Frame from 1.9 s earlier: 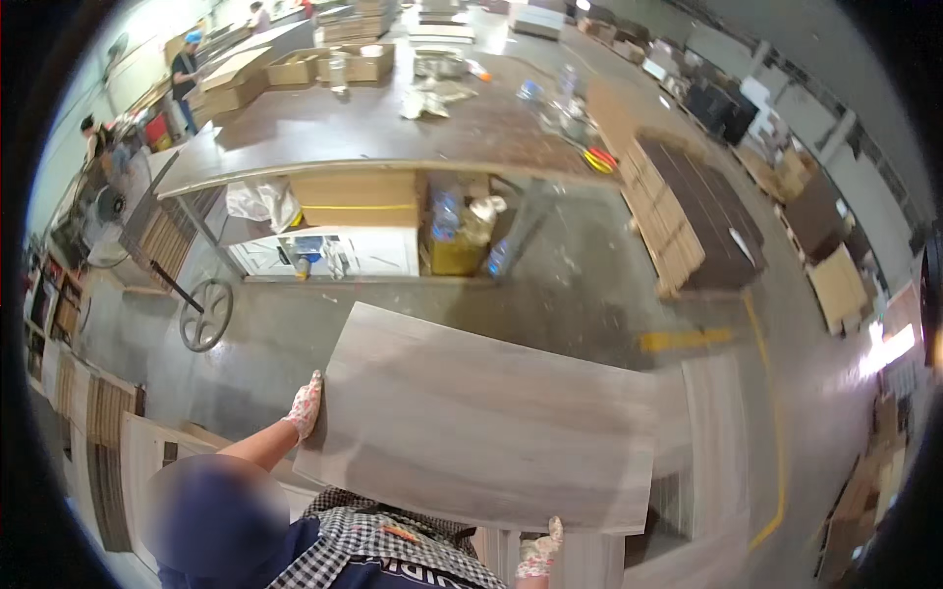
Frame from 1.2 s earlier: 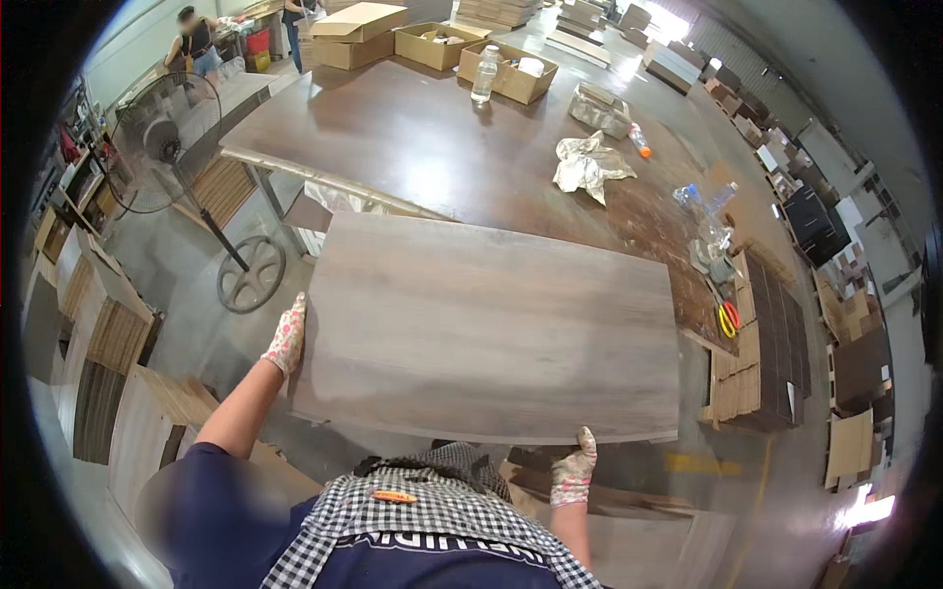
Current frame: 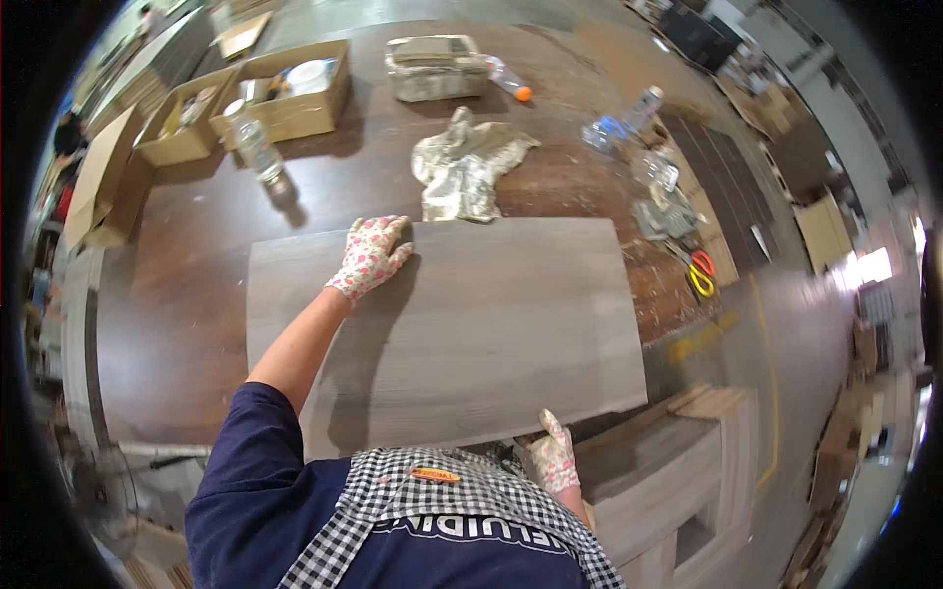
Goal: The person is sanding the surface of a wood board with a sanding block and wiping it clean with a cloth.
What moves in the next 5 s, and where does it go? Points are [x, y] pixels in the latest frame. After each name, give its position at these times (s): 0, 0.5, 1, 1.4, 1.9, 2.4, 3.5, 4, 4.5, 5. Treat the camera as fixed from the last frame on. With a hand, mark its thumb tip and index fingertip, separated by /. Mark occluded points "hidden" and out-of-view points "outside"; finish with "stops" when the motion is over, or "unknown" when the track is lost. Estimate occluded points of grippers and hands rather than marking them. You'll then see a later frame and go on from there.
grey wood-grain board: [446, 331] [469, 299] [532, 302] [561, 300] [570, 297] [567, 298] [578, 304] [567, 319] stops
left hand: [409, 248]/[406, 222] [440, 209]/[438, 184] [482, 198]/[475, 172] [479, 202]/[477, 180] [462, 197]/[461, 179] [467, 196]/[465, 178] [462, 196]/[462, 176] [469, 182]/[464, 161] [620, 354]/[634, 334] [552, 499]/[554, 489]
right hand: [545, 413]/[535, 407] [556, 371]/[542, 380] [562, 390]/[552, 391] [619, 360]/[606, 365] [607, 374]/[600, 370] [604, 371]/[602, 377] [612, 369]/[604, 368] [554, 475]/[545, 472] [528, 521]/[525, 521] [586, 574]/[573, 572]

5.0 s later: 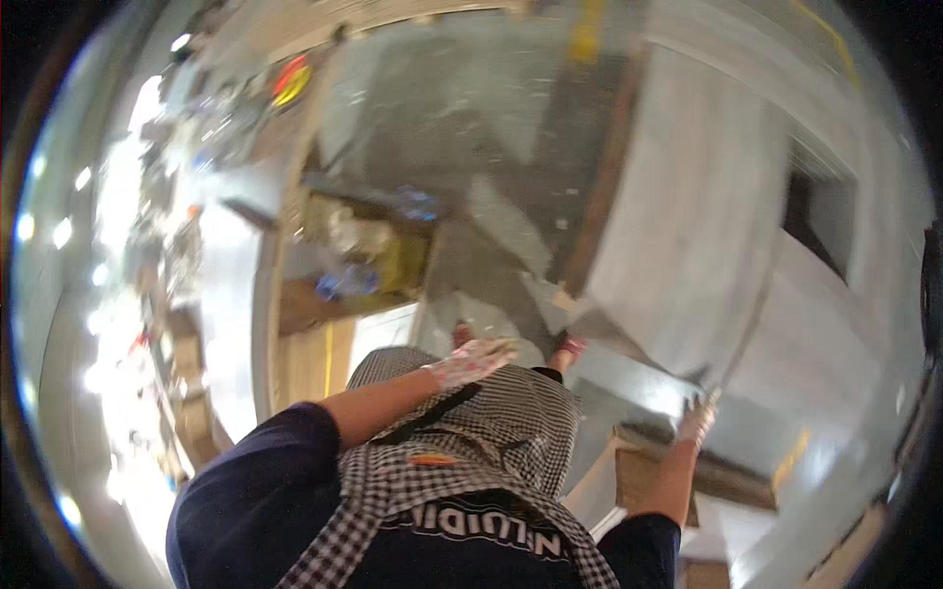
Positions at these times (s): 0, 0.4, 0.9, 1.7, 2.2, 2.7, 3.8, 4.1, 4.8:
grey sanding block: [237, 152] [237, 152] [237, 152] [237, 152] [257, 144] [221, 218] [240, 173] [240, 153] [247, 139]
left hand: [501, 369]/[508, 351] [489, 371]/[495, 364] [467, 365]/[476, 354] [237, 333]/[228, 325] [240, 346]/[232, 336] [226, 317]/[222, 302] [228, 175]/[242, 174] [233, 155]/[242, 155] [243, 142]/[245, 146]
right hand: [712, 383]/[704, 384] [718, 372]/[711, 372] [618, 425]/[628, 411] [266, 198]/[272, 185] [261, 148]/[255, 128] [221, 195]/[217, 221] [237, 96]/[239, 92] [247, 89]/[250, 87] [262, 82]/[264, 86]

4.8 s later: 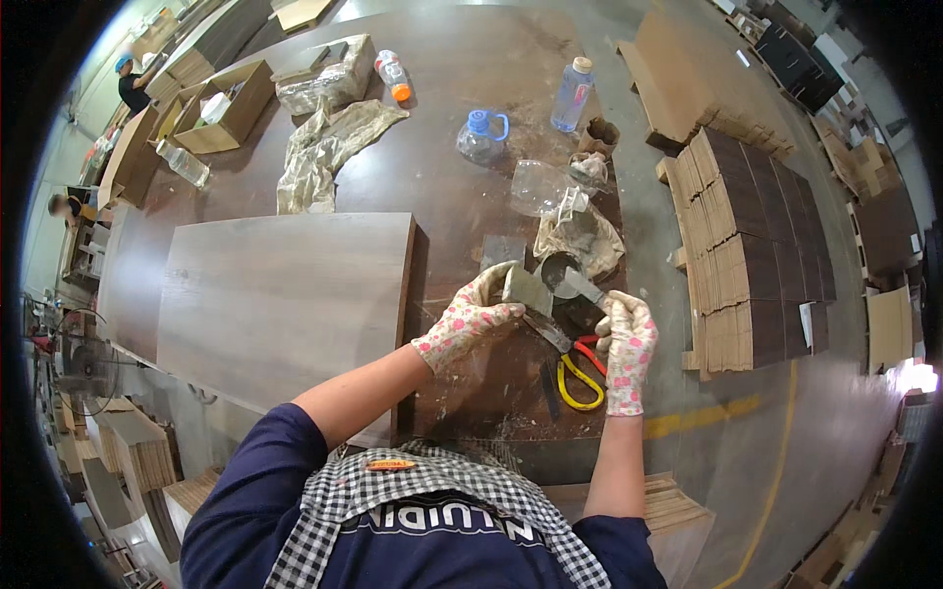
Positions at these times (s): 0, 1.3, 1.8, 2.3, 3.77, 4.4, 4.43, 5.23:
grey sanding block: [528, 292] [511, 293] [505, 300] [496, 300] [500, 306] [498, 321] [498, 322] [503, 311]
metal putty knife: [586, 287] [526, 303] [554, 298] [544, 314] [527, 294] [526, 282] [529, 282] [517, 301]
left hand: [523, 310]/[519, 266] [485, 297]/[516, 264] [475, 293]/[513, 275] [469, 288]/[510, 275] [472, 291]/[509, 290] [478, 311]/[502, 313] [476, 309]/[501, 313] [476, 288]/[508, 293]
right hand: [615, 301]/[609, 297] [555, 346]/[556, 338] [573, 337]/[582, 327] [570, 341]/[576, 330] [578, 302]/[567, 298] [569, 292]/[558, 292] [573, 291]/[562, 290] [563, 300]/[553, 295]

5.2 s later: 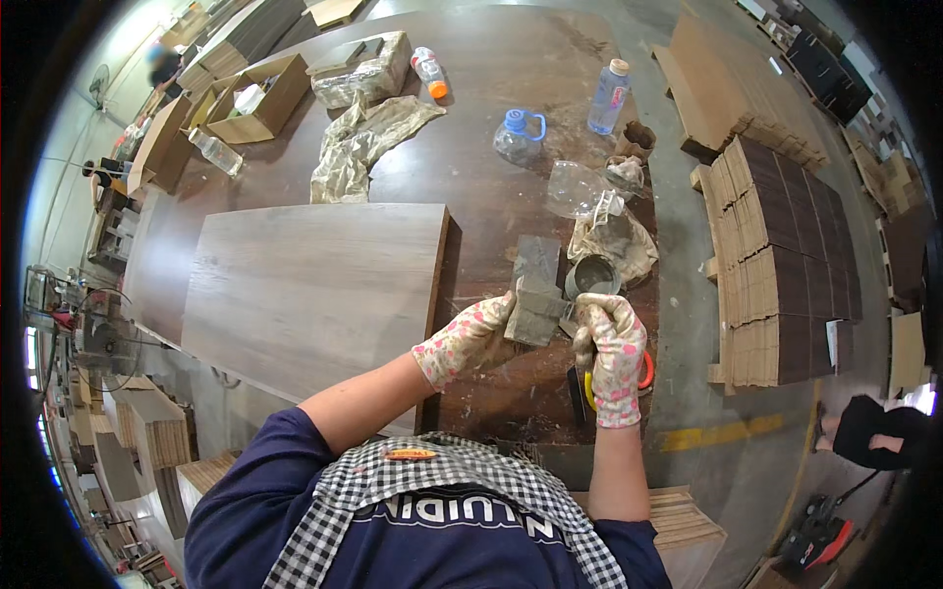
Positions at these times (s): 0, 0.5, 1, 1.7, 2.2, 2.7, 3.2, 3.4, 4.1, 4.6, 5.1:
grey sanding block: [533, 314] [534, 326] [529, 323] [539, 326] [513, 324] [456, 316] [509, 302] [526, 283] [510, 264] [473, 296] [457, 307]
metal putty knife: [548, 305] [546, 298] [563, 306] [587, 303] [634, 253] [631, 248] hidden hidden hidden hidden hidden
clear plastic bottle top with white handle: [582, 191] [582, 191] [582, 191] [582, 191] [582, 191] [582, 191] [569, 192] [571, 194] [613, 266] [578, 279] [569, 276]
left hand: [508, 289]/[540, 296] [507, 307]/[539, 313] [503, 308]/[539, 307] [517, 310]/[545, 303] [489, 314]/[514, 307] [430, 311]/[463, 296] [489, 290]/[517, 292] [506, 269]/[531, 270] [485, 248]/[507, 248] [451, 278]/[477, 280] [432, 295]/[459, 290]
right hand: [594, 305]/[584, 301] [595, 307]/[586, 301] [604, 320]/[596, 313] [614, 321]/[605, 314] [655, 271]/[653, 262] [653, 258]/[662, 252] [609, 220]/[615, 193] [607, 220]/[614, 199] [653, 245]/[661, 234] [597, 269]/[609, 260] [627, 328]/[646, 308]

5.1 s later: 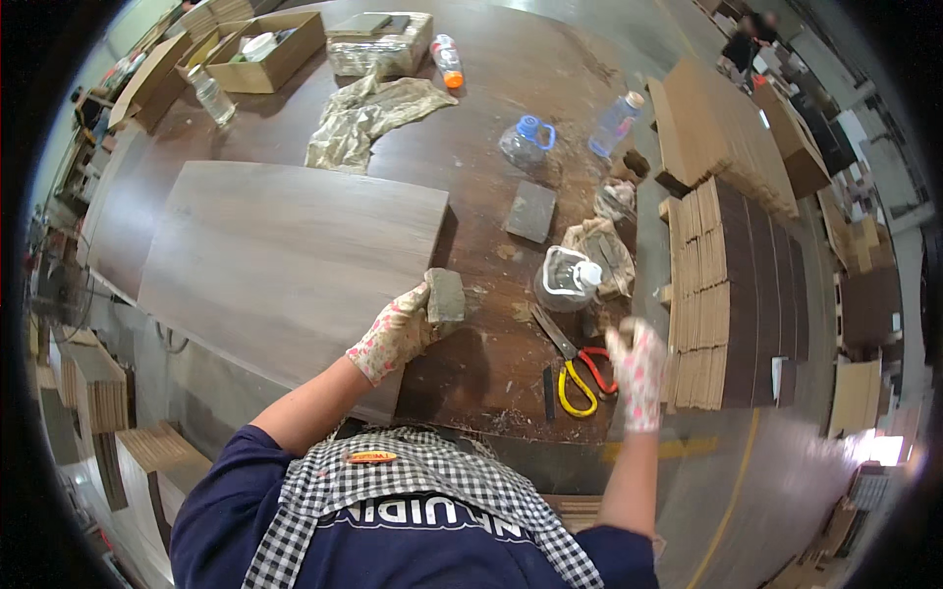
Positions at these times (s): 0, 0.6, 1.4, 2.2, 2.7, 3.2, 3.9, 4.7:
grey sanding block: [445, 296] [411, 239] [403, 194] [425, 272] [411, 294] [415, 267] [450, 271] [415, 333]
stained white cloth: [365, 119] [365, 119] [365, 119] [365, 119] [389, 130] [303, 226] [244, 209] [300, 215]
red and yellow handled scissors: [576, 365] [518, 366] [493, 85] stops
left hand: [423, 280]/[447, 280] [378, 227]/[412, 223] [375, 194]/[406, 185] [356, 192]/[380, 170] [371, 145]/[382, 111] [298, 262]/[318, 230] [240, 212]/[237, 191] [293, 255]/[305, 218]
right hand: [603, 338]/[622, 322] [516, 393]/[534, 356] [455, 179]/[458, 166] [448, 273]/[409, 255] [427, 304]/[409, 277] [433, 273]/[413, 252] [458, 286]/[445, 253] [425, 357]/[420, 311]

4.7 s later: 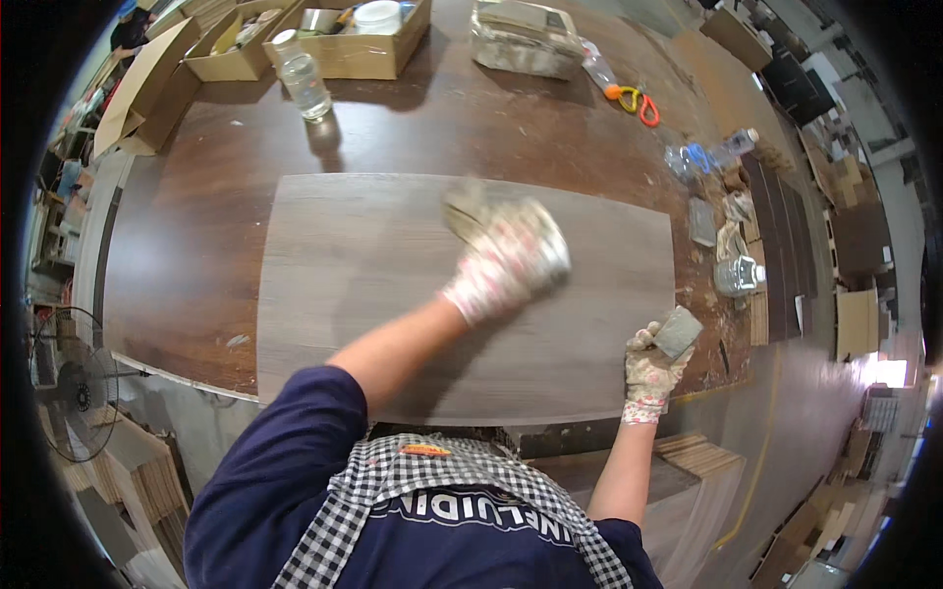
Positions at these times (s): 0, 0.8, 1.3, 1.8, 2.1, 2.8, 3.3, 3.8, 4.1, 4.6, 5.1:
grey sanding block: [676, 333] [709, 402] [678, 333] [581, 267] [489, 207] [261, 358] [273, 290] [333, 122] [416, 147] [400, 148] [362, 145]
stained white cloth: [516, 236] [678, 242] [404, 319] [424, 244] [226, 241] [201, 410] [204, 400] [191, 344] [266, 249] [242, 327] [268, 258]
left hand: [527, 283]/[535, 241] [636, 277]/[649, 247] [398, 333]/[397, 296] [471, 275]/[466, 242] [262, 241]/[254, 222] [226, 410]/[221, 401] [235, 402]/[231, 393] [246, 368]/[240, 353] [369, 296]/[367, 234] [303, 358]/[271, 315] [358, 301]/[354, 263]
right hand: [696, 349]/[672, 315] [720, 419]/[711, 385] [699, 351]/[664, 308] [615, 279]/[573, 246] [484, 223]/[489, 199] [274, 363]/[254, 350] [284, 294]/[269, 281] [337, 128]/[335, 110] [416, 150]/[423, 136] [401, 157]/[408, 139] [364, 149]/[366, 133]

